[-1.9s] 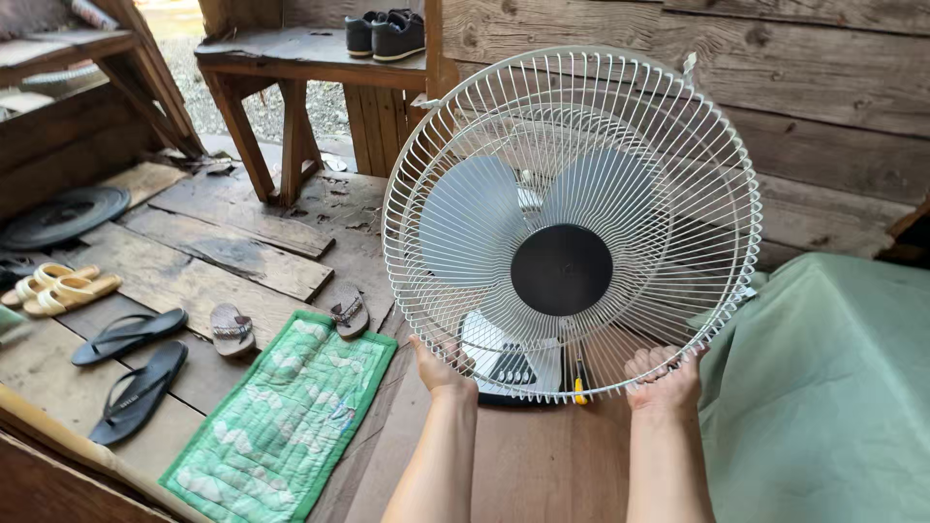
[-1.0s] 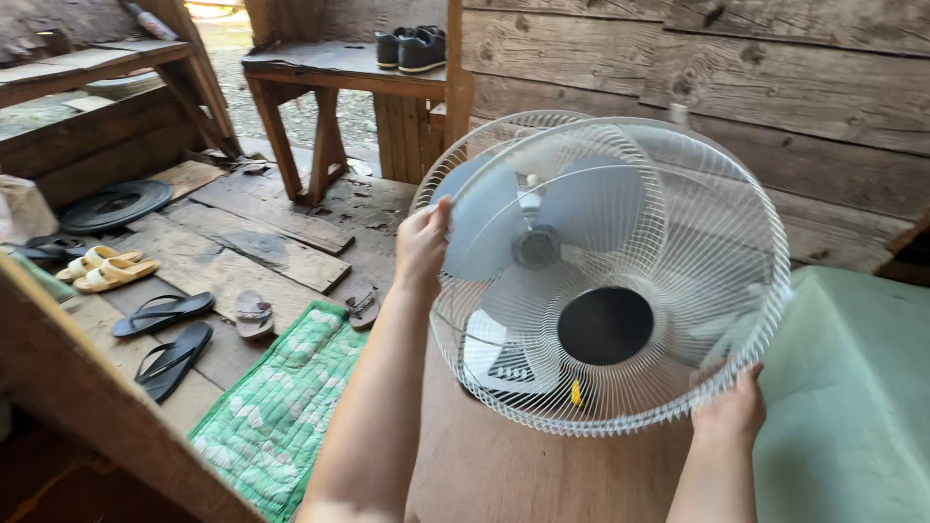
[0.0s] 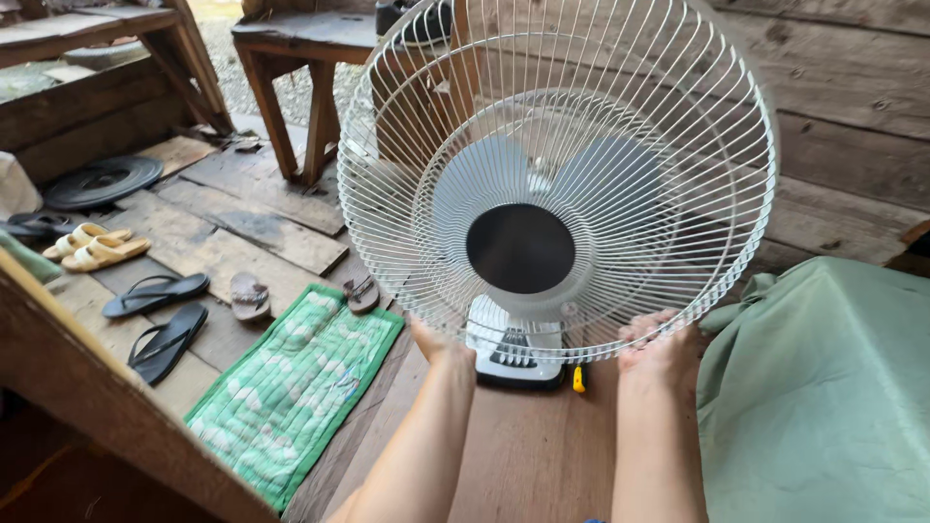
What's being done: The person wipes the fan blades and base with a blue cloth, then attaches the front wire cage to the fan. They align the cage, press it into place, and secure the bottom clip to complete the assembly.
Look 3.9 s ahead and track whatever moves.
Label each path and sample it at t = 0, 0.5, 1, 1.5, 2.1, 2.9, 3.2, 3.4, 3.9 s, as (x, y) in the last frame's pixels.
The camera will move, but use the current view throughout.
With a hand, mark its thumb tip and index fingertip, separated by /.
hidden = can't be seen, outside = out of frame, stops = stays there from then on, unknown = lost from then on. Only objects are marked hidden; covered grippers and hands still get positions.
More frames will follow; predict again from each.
white wire front fan cage with black center cap: (523, 243) (534, 281) (538, 294) (558, 257) (560, 254) (539, 260) stops
left hand: (413, 306)/(433, 283) (362, 275)/(385, 277) (372, 259)/(390, 252) (408, 285)/(411, 278) (411, 269)/(398, 266) (392, 257)/(392, 258) (394, 256)/(393, 259) stops
right hand: (687, 308)/(670, 318) (730, 307)/(693, 332) (739, 286)/(707, 306) (711, 190)/(706, 188) (695, 202)/(701, 184) (654, 208)/(679, 183) (652, 208)/(675, 182) (649, 208)/(671, 183) (649, 209)/(665, 186)

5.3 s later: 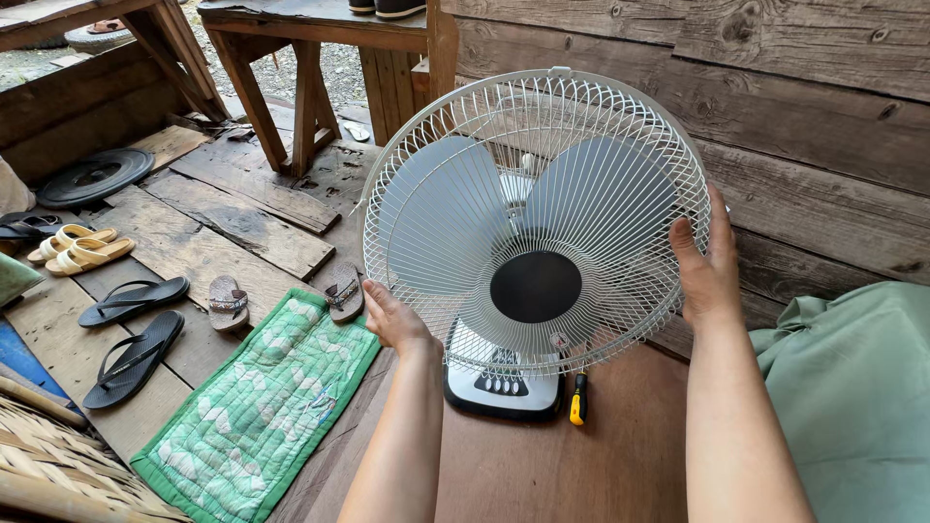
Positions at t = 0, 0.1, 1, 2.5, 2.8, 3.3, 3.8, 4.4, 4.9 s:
white wire front fan cage with black center cap: (535, 282) (535, 282) (532, 284) (537, 273) (548, 274) (546, 281) (552, 284) (555, 276) (550, 276)
left hand: (364, 283)/(368, 286) (363, 283)/(367, 283) (360, 282)/(366, 281) (385, 316)/(399, 320) (432, 343)/(435, 336) (437, 345)/(437, 339) (435, 349)/(443, 343) (440, 345)/(456, 339) (440, 342)/(455, 337)
right hand: (679, 223)/(708, 185) (678, 222)/(708, 186) (674, 223)/(704, 185) (668, 289)/(644, 295) (642, 324)/(613, 326) (621, 345)/(598, 341) (621, 345)/(607, 339) (541, 351)/(520, 338) (531, 351)/(520, 341)

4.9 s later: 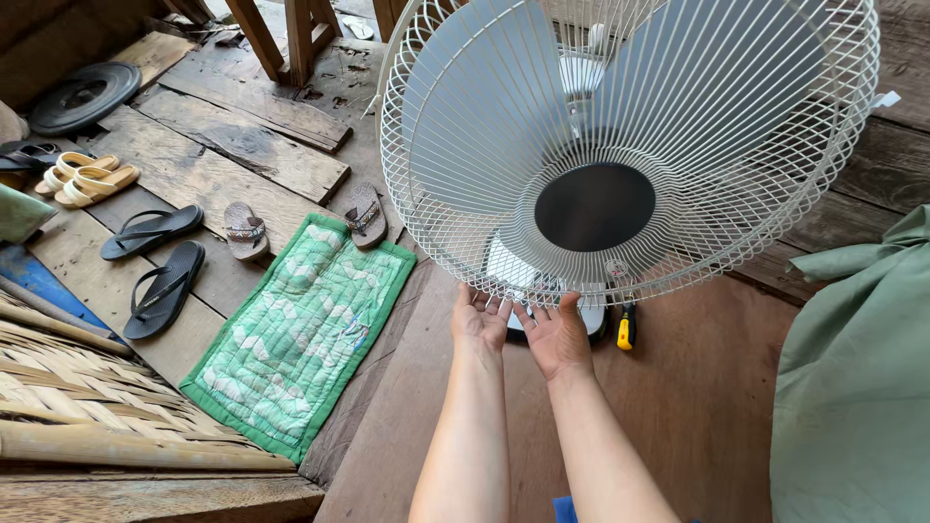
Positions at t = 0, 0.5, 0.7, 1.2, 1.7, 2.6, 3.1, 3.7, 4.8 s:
white wire front fan cage with black center cap: (594, 203) (592, 203) (579, 200) (589, 192) (596, 198) (567, 227) (602, 210) (596, 216) (576, 224)
left hand: (461, 284)/(478, 277) (453, 277)/(468, 271) (441, 283)/(465, 273) (466, 289)/(450, 278) (461, 281)/(460, 271) (643, 215)/(661, 183) (902, 82)/(894, 83) (872, 90)/(870, 96) (894, 165)/(851, 141)
right hand: (573, 301)/(554, 282) (574, 302)/(567, 278) (573, 299)/(557, 270) (604, 286)/(567, 282) (609, 295)/(579, 282) (849, 203)/(875, 176) (891, 158)/(864, 149) (826, 159)/(831, 146) (848, 165)/(843, 157)

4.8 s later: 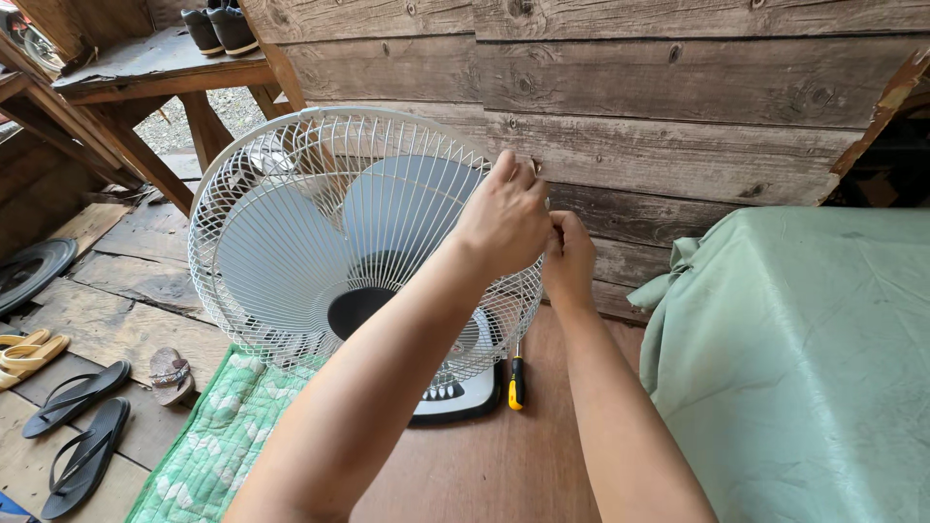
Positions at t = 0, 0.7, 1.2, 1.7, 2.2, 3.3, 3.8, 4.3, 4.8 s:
white wire front fan cage with black center cap: (363, 312) (363, 312) (361, 312) (363, 310) (361, 310) (361, 306) (380, 309) stops
left hand: (541, 230)/(519, 218) (531, 219)/(523, 205) (523, 198)/(516, 170) (527, 200)/(519, 184) (527, 202)/(517, 189) (479, 194)/(484, 184) (301, 137)/(286, 114) (301, 145)/(289, 128) (366, 144)/(331, 94)
right hand: (551, 224)/(546, 220) (542, 225)/(544, 205) (542, 228)/(544, 198) (541, 232)/(543, 196) (539, 230)/(544, 192) (543, 229)/(541, 220) stops

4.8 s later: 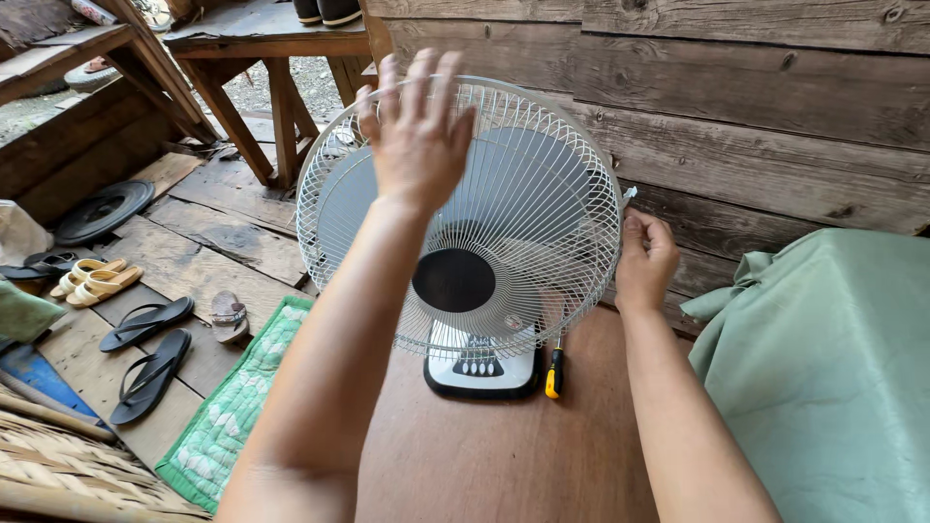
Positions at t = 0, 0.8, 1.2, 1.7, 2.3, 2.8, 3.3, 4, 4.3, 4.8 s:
white wire front fan cage with black center cap: (453, 276) (442, 276) (436, 277) (431, 277) (432, 275) (439, 274) (438, 273) (438, 273) (435, 269) (453, 279)
left hand: (475, 111)/(451, 58) (616, 168)/(613, 169) (621, 161)/(616, 170) (618, 165)/(611, 175) (620, 168)/(614, 177) (625, 176)/(616, 182) (624, 177)/(611, 183) (621, 170)/(615, 174) (622, 171)/(617, 171) (601, 142)/(605, 136)
right hand: (630, 218)/(627, 213) (569, 242)/(634, 196) (608, 237)/(622, 207) (616, 243)/(614, 249) (619, 243)/(615, 249) (582, 236)/(639, 183) (576, 242)/(619, 189) (584, 247)/(631, 184) (583, 240)/(618, 184) (609, 223)/(633, 182)

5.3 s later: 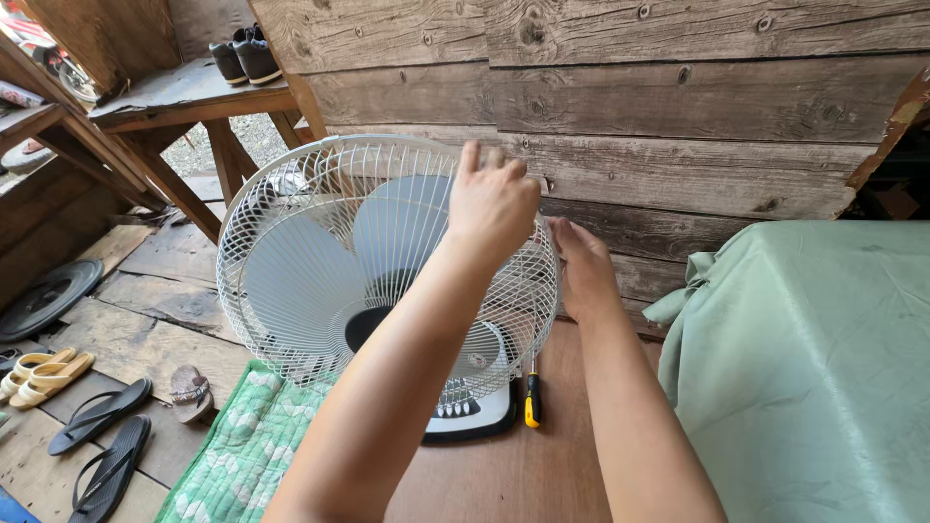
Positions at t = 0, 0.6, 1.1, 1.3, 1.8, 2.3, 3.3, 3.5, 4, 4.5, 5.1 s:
white wire front fan cage with black center cap: (378, 328) (393, 321) (385, 327) (382, 324) (366, 338) (340, 350) (350, 327) (350, 327) (388, 316) (478, 279) (474, 276)
left hand: (520, 199)/(522, 196) (539, 208)/(535, 202) (546, 207)/(543, 198) (548, 190)/(544, 179) (333, 272)/(318, 227) (242, 322)/(216, 302) (254, 305)/(254, 303) (255, 305)/(255, 303) (292, 326)/(295, 319) (378, 368)/(381, 359) (374, 373)/(370, 366)
right hand: (565, 223)/(542, 225) (553, 216)/(548, 225) (560, 214)/(546, 223) (546, 212)/(545, 196) (350, 284)/(331, 231) (279, 341)/(248, 310) (289, 344)/(266, 312) (292, 342)/(268, 312) (306, 349)/(271, 309) (363, 435)/(362, 410) (396, 388)/(401, 370)

